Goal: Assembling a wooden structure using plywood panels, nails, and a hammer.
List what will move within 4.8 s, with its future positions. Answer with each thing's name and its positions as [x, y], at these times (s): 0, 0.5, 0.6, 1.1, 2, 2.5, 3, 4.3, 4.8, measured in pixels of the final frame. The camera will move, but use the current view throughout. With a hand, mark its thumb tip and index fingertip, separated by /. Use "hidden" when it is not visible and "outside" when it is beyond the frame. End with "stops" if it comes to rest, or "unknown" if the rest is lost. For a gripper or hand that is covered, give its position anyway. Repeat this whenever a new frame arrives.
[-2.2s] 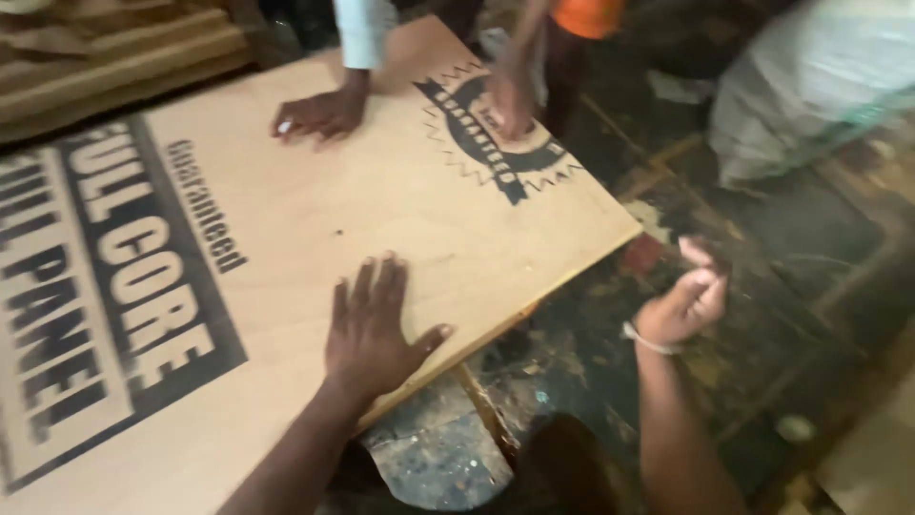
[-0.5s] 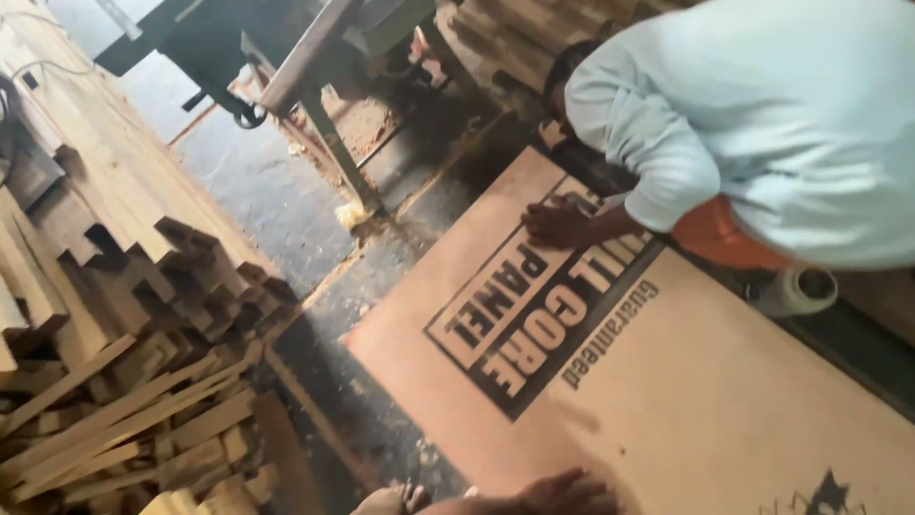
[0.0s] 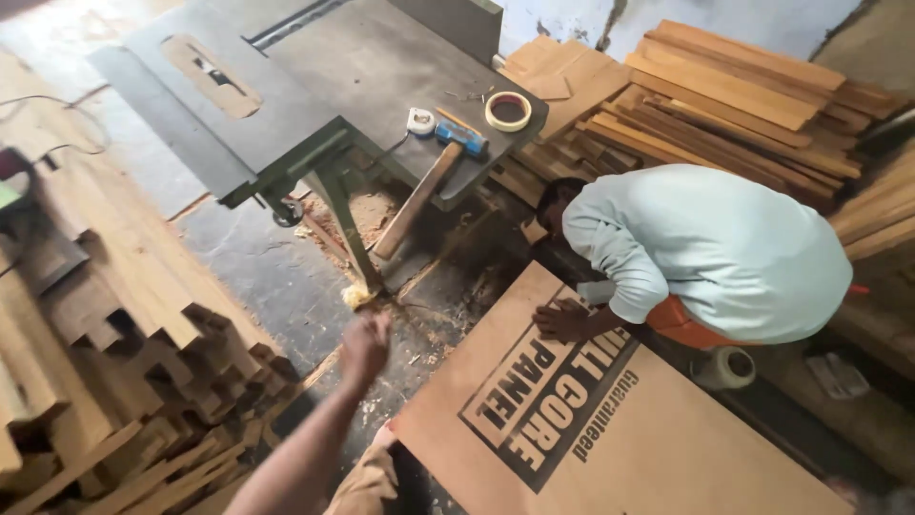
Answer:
blue-headed hammer with wooden handle: [429, 183] [437, 186] [435, 187] [523, 447] outside outside outside outside outside
left hand: [393, 334]/[388, 340] [429, 246]/[410, 256] [427, 250]/[404, 257] [460, 499]/[440, 479] outside outside outside unknown

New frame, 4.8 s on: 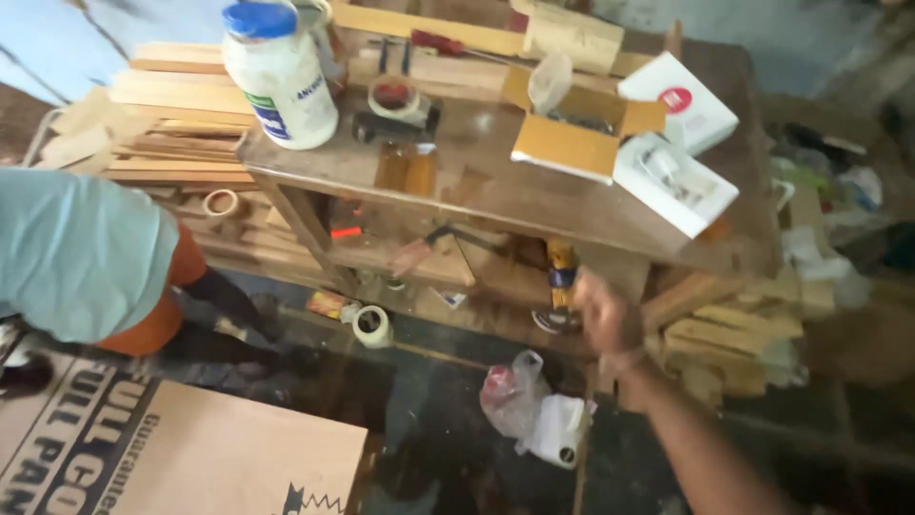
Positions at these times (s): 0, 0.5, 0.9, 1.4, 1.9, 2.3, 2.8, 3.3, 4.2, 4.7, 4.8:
open cardboard box of nails: [575, 126] [454, 262] [353, 377] [180, 498] [201, 487] [233, 454] stops
steel nail: hidden hidden hidden hidden hidden hidden [125, 496] outside outside outside outside
right hand: [577, 295]/[575, 281] [340, 276]/[343, 260] [344, 481]/[345, 473] outside outside [150, 509]/[149, 508] [128, 501]/[135, 501] outside outside outside outside

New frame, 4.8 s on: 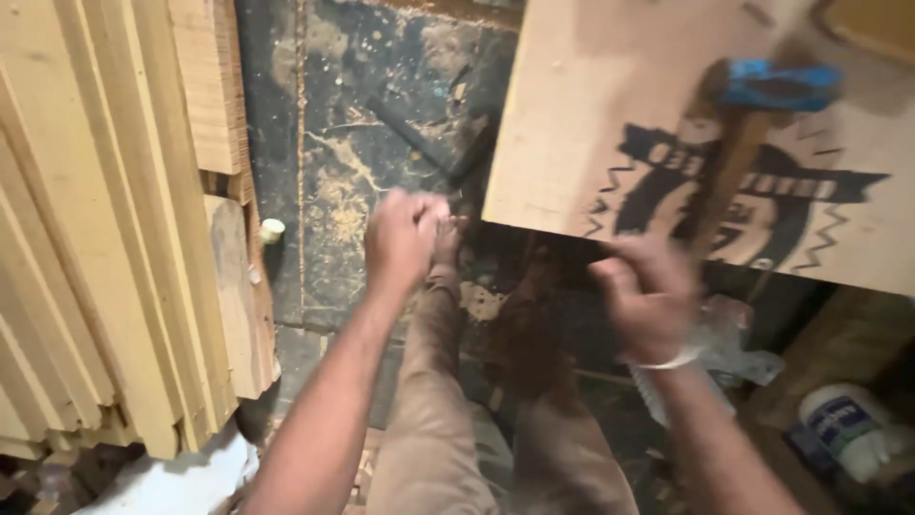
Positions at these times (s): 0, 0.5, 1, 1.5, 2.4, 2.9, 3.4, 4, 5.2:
blue-headed hammer with wooden handle: [736, 154] [750, 162] [760, 168] [753, 167] [580, 255] [615, 269] stops
steel nail: [604, 144] [508, 170] hidden hidden [511, 170] hidden hidden hidden hidden
left hand: [455, 214]/[456, 210] [487, 159]/[493, 163] [500, 159]/[509, 163] [498, 169]/[499, 164] [484, 170]/[492, 161] [469, 224]/[473, 224] [520, 238]/[526, 235] [526, 227]/[530, 227] [523, 222]/[532, 204]
right hand: [600, 272]/[610, 257] [741, 211]/[729, 212] [711, 223]/[789, 197] [717, 195]/[770, 182] [557, 272]/[587, 260] [589, 280]/[613, 272] [589, 284]/[615, 276] [588, 277]/[613, 267] [593, 280]/[617, 267]

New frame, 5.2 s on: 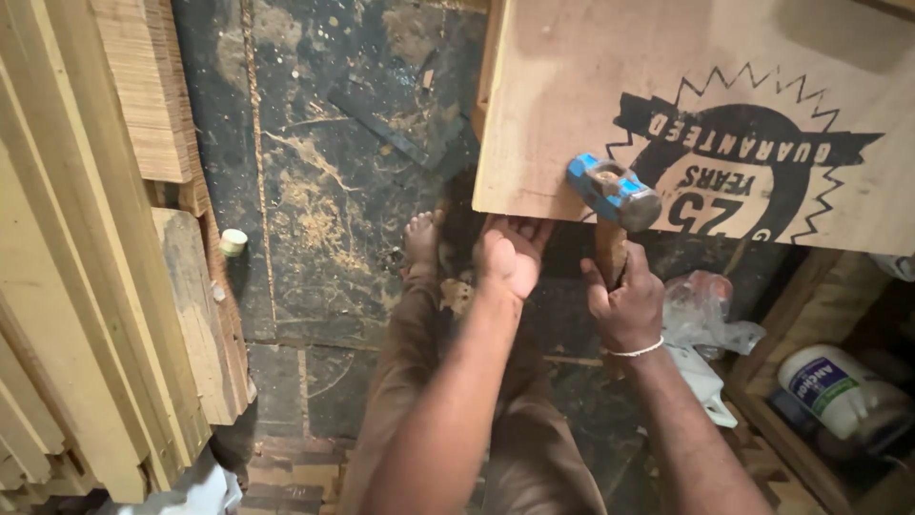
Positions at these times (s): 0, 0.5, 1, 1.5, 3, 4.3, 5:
blue-headed hammer with wooden handle: [612, 250] [611, 249] [610, 244] [609, 247] [584, 250] [639, 260] [613, 261]
steel nail: hidden hidden hidden hidden [512, 201] [521, 139] [529, 156]
left hand: [506, 207]/[513, 188] [512, 222]/[512, 203] [511, 211]/[519, 202] [512, 208]/[516, 209] [502, 212]/[498, 216] [523, 147]/[519, 140] [530, 158]/[529, 149]
right hand: [587, 262]/[611, 246] [588, 260]/[612, 245] [585, 255]/[610, 241] [585, 258]/[608, 243] [571, 273]/[587, 246] [626, 284]/[615, 248] [588, 291]/[628, 253]

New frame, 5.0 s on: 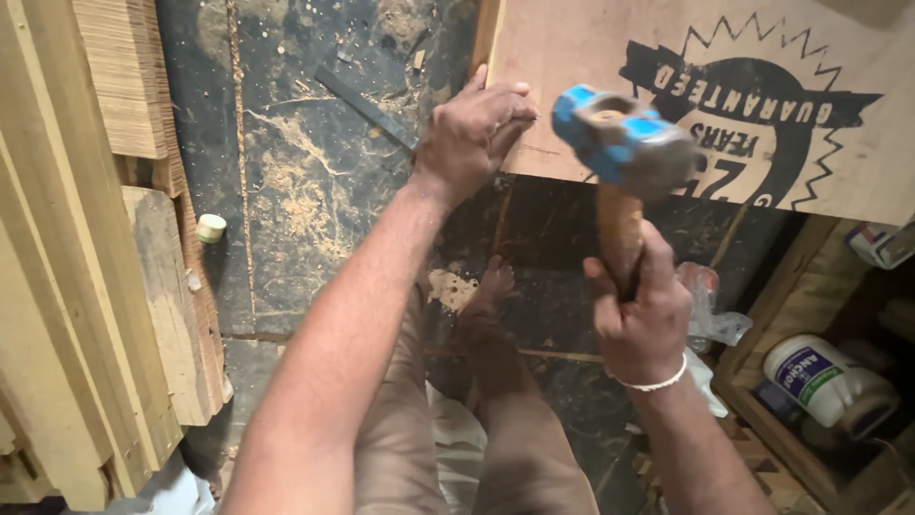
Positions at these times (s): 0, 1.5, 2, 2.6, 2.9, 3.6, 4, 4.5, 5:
blue-headed hammer with wooden handle: [620, 222] [595, 204] [614, 194] [762, 373] [668, 195] [570, 191] [561, 210] [607, 192] [645, 220]
steel nail: [530, 117] hidden [529, 155] [529, 155] [529, 155] [529, 155] [529, 155] [529, 155] hidden
left hand: [530, 120]/[530, 111] [500, 131]/[495, 126] [498, 127]/[492, 120] [497, 134]/[493, 134] [499, 133]/[490, 124] [496, 134]/[490, 124] [515, 103]/[505, 107] [511, 100]/[503, 127] [512, 104]/[504, 127]
right hand: [593, 255]/[636, 212] [589, 259]/[615, 227] [593, 256]/[618, 230] [615, 293]/[626, 307] [605, 249]/[641, 224] [563, 245]/[586, 238] [559, 260]/[576, 239] [576, 242]/[606, 219] [587, 250]/[613, 241]

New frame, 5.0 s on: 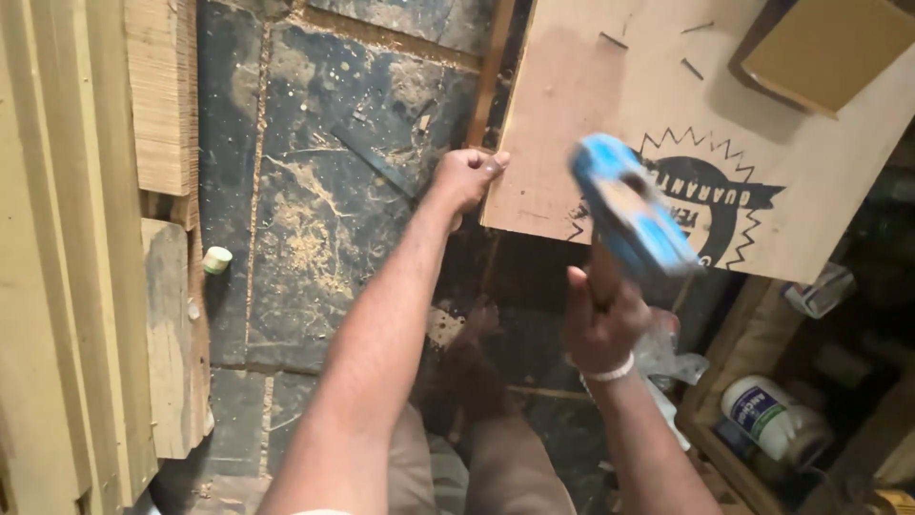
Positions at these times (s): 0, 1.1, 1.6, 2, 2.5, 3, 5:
blue-headed hammer with wooden handle: [612, 255] [569, 271] [633, 220] [717, 209] [687, 158] [687, 158] hidden
left hand: [509, 160]/[500, 177] [493, 179]/[472, 166] [487, 171]/[451, 153] [535, 187]/[557, 97] [521, 181]/[547, 102] outside unknown
right hand: [568, 276]/[588, 270] [571, 282]/[586, 268] [629, 268]/[635, 257] [764, 271]/[778, 250] outside outside outside

